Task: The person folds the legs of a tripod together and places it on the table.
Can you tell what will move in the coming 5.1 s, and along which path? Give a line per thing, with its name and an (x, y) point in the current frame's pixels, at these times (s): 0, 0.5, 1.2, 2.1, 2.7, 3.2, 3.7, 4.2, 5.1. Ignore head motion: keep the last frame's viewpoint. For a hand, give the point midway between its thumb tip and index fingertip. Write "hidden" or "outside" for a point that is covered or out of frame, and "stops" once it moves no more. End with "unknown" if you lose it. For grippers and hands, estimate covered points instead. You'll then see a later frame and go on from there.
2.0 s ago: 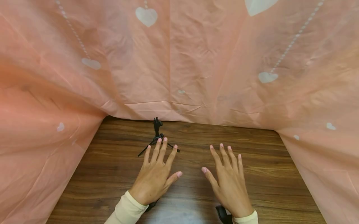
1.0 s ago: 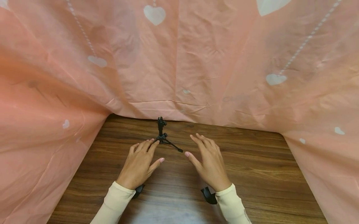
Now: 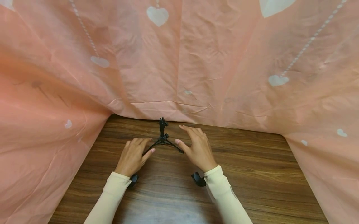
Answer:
left hand: (157, 144) (155, 143) (157, 144) (159, 145) (159, 144) (159, 144) (159, 146) (161, 147) (164, 149)
right hand: (180, 134) (175, 128) (168, 121) (166, 124) (166, 123) (165, 123) (166, 124) (167, 126) (172, 128)

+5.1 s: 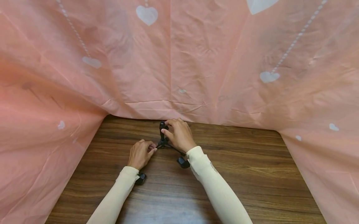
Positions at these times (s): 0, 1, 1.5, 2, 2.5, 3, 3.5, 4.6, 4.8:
small black tripod: (163, 139) (167, 143) (168, 144) (170, 146) (172, 148) (174, 150) (176, 152) (179, 157) (179, 157)
left hand: (160, 148) (163, 152) (164, 154) (166, 156) (168, 158) (170, 160) (171, 162) (174, 167) (175, 167)
right hand: (166, 127) (169, 131) (171, 133) (173, 135) (176, 137) (178, 139) (180, 141) (183, 147) (184, 148)

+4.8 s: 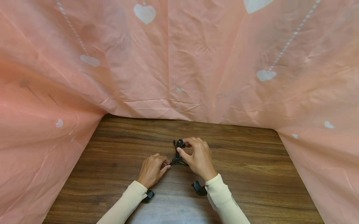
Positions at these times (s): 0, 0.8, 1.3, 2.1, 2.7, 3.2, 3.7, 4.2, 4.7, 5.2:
small black tripod: (178, 156) (179, 159) (179, 160) (180, 162) (183, 164) stops
left hand: (173, 165) (174, 168) (174, 169) (175, 172) (178, 173) stops
right hand: (182, 146) (183, 149) (184, 150) (185, 152) (189, 155) stops

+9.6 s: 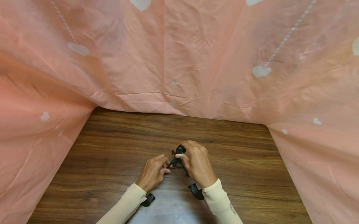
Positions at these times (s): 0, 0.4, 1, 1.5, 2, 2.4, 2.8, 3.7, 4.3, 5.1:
left hand: (173, 169) (174, 169) (174, 166) (176, 165) (176, 166) (175, 166) (175, 166) (175, 149) (189, 145) (189, 150)
right hand: (180, 152) (179, 152) (178, 152) (179, 151) (179, 151) (179, 151) (179, 150) (189, 154) (188, 163) (185, 168)

